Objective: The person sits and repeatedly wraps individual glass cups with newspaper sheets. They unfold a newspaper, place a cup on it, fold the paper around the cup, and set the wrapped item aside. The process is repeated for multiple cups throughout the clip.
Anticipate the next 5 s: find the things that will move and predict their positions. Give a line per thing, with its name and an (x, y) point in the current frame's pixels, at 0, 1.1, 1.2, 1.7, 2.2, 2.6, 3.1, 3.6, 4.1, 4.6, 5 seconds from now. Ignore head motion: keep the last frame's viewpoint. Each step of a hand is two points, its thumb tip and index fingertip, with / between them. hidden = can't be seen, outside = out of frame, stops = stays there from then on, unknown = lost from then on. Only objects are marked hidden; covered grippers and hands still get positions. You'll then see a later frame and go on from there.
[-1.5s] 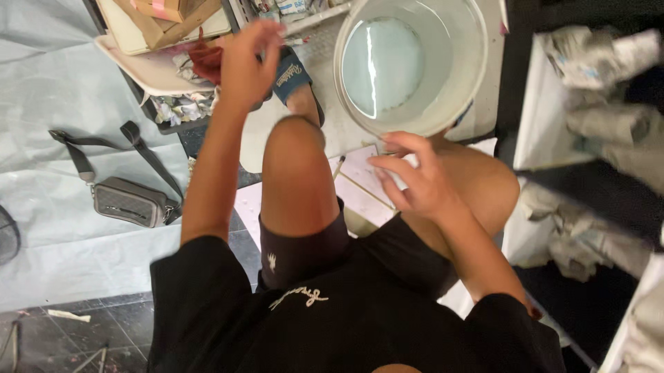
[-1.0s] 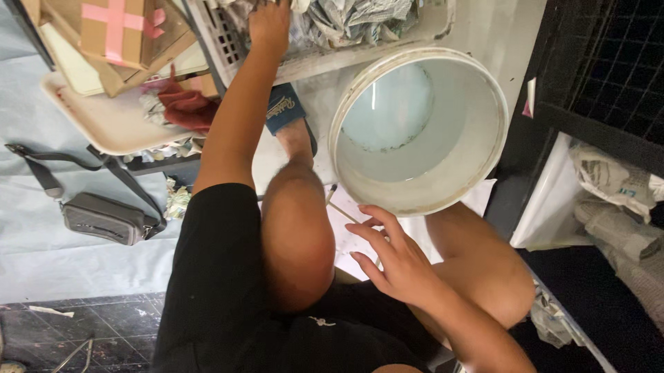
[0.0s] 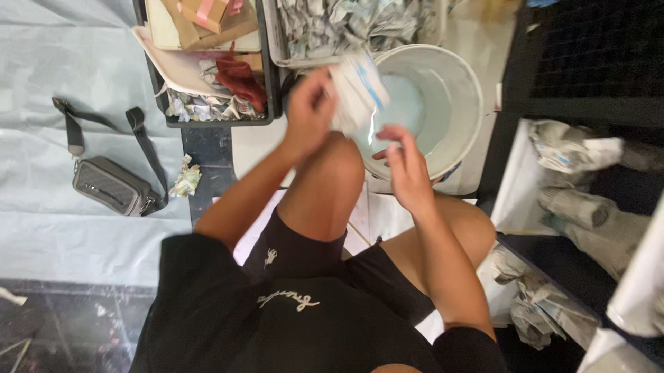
newspaper sheet with blue headline and black photo: (356, 89) (402, 201) (400, 193) (379, 186) (395, 205) (405, 199) (412, 223) (403, 209) (383, 283) (425, 356) outside
left hand: (333, 97)/(333, 82) (380, 190)/(394, 176) (375, 185)/(388, 171) (341, 166)/(345, 153) (362, 210)/(354, 182) (390, 210)/(387, 192) (395, 223)/(387, 204) (352, 180)/(352, 166) (416, 247)/(410, 245) (455, 365)/(442, 331) outside
right hand: (390, 147)/(384, 131) (429, 210)/(443, 203) (431, 209)/(442, 205) (410, 220)/(407, 219) (433, 189)/(437, 190) (436, 190)/(436, 196) (476, 238)/(445, 215) (492, 240)/(455, 221) (422, 319)/(490, 279) (418, 344)/(448, 336) outside

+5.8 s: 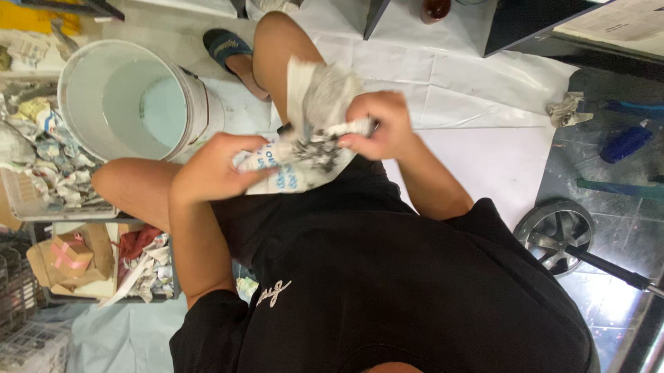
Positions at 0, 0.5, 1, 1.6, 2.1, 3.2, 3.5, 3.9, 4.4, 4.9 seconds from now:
newspaper sheet with blue headline and black photo: (306, 135) (281, 109) (295, 78) (301, 108) (297, 113) (273, 113) (278, 117) (298, 119) (318, 117) (312, 117)
small white teacup: hidden hidden hidden hidden hidden (265, 96) (267, 96) (261, 99) (263, 104) (271, 118)
left hand: (272, 175)/(271, 154) (231, 115)/(238, 96) (242, 77)/(225, 62) (333, 150)/(336, 111) (342, 155)/(347, 123) (240, 126)/(228, 108) (229, 72)/(222, 66) (277, 129)/(263, 106) (276, 124)/(264, 100) (274, 120)/(271, 107)
right hand: (331, 141)/(348, 123) (339, 111)/(328, 69) (336, 65)/(341, 45) (412, 30)/(426, 6) unknown

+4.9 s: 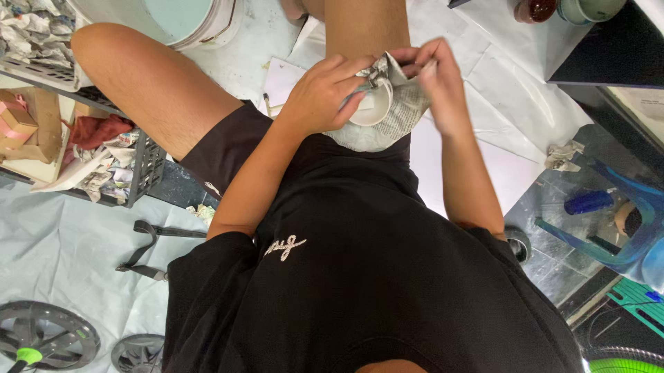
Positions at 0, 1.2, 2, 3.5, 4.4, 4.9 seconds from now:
newspaper sheet with blue headline and black photo: (392, 109) (391, 120) (286, 178) (246, 153) (241, 204) (240, 199)
small white teacup: (368, 100) (370, 112) (256, 189) (206, 190) hidden hidden
left hand: (359, 97)/(363, 82) (353, 94)/(368, 90) (232, 197)/(236, 183) (197, 206)/(191, 193) (205, 239)/(196, 212) (223, 232)/(223, 223)
right hand: (418, 70)/(415, 59) (400, 92)/(401, 79) (245, 167)/(228, 163) (270, 151)/(270, 120) (259, 196)/(215, 199) (233, 196)/(211, 205)

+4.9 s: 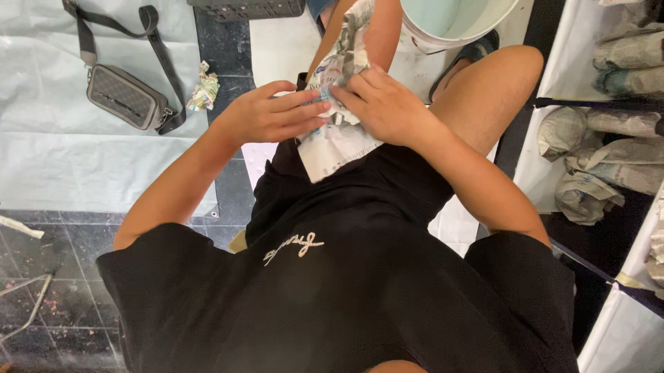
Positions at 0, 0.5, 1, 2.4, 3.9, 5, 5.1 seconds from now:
newspaper sheet with blue headline and black photo: (337, 109) (342, 81) (344, 67) (381, 88) (548, 220) (606, 167) (604, 160)
left hand: (310, 115)/(326, 115) (330, 91)/(329, 86) (337, 94)/(332, 82) (358, 87)/(373, 59) (472, 196)/(492, 180) (537, 217)/(543, 214) (533, 206)/(540, 205)
right hand: (355, 111)/(334, 86) (353, 159)/(334, 90) (352, 108)/(346, 100) (368, 83)/(366, 72) (554, 219)/(574, 214) (587, 154)/(610, 170) (580, 150)/(613, 167)

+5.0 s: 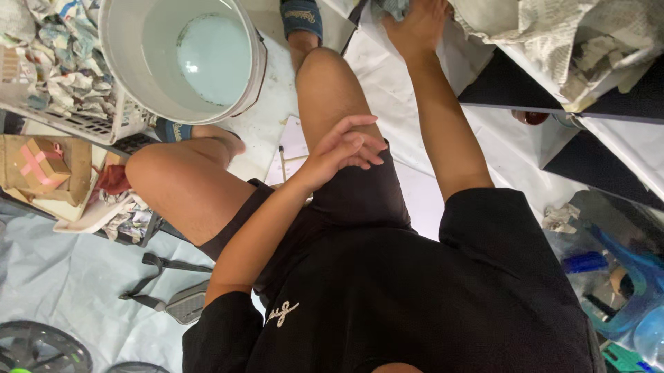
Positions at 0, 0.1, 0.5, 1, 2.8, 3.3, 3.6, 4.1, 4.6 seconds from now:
newspaper sheet with light blue panels: hidden hidden hidden hidden hidden hidden hidden (126, 144) (84, 161)
left hand: (359, 138)/(374, 120) (348, 137)/(363, 119) (301, 156)/(310, 139) (94, 189)/(91, 180) unknown
right hand: (385, 14)/outside (383, 15)/outside (370, 31)/outside (191, 136)/(158, 111) (133, 160)/(110, 148) (137, 161)/(117, 150) (140, 159)/(122, 147) (129, 164)/(111, 153) (101, 177)/(58, 158)

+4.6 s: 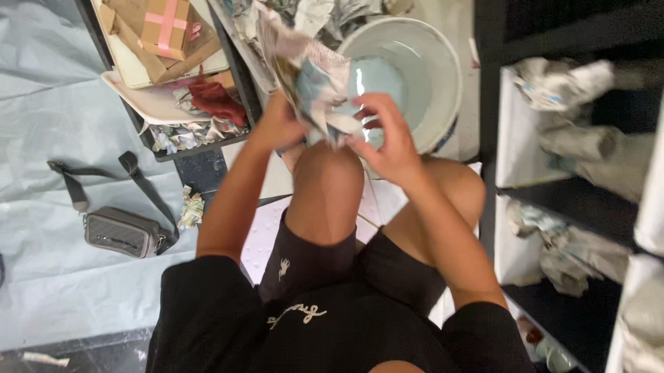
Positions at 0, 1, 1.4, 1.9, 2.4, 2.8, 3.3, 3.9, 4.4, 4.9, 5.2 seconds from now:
newspaper sheet with light blue panels: (308, 81) (471, 249) (434, 259) (396, 319) (430, 256) (464, 251) (440, 281) (443, 270) (450, 274) (447, 245) (471, 283)
white bowl with colorful pattern: (560, 361) (560, 361) (560, 361) (560, 361) (560, 361) (560, 361) (560, 361) outside outside (496, 327) (485, 301)
left hand: (320, 119)/(312, 78) (426, 259)/(429, 253) (412, 306)/(433, 290) (406, 308)/(422, 327) (437, 259)/(469, 247) (436, 252)/(447, 243) (450, 320)/(492, 330) (439, 342)/(470, 336) (444, 340)/(469, 338) (447, 336)/(460, 334) (437, 357)/(455, 357)
right hand: (352, 139)/(357, 104) (508, 331)/(524, 318) (467, 307)/(534, 311) outside/(460, 335) (474, 321)/(478, 303) (512, 341)/(511, 333) (488, 338)/(490, 328) (517, 326)/(522, 330) outside (478, 350)/(479, 349) (466, 319)/(465, 316)

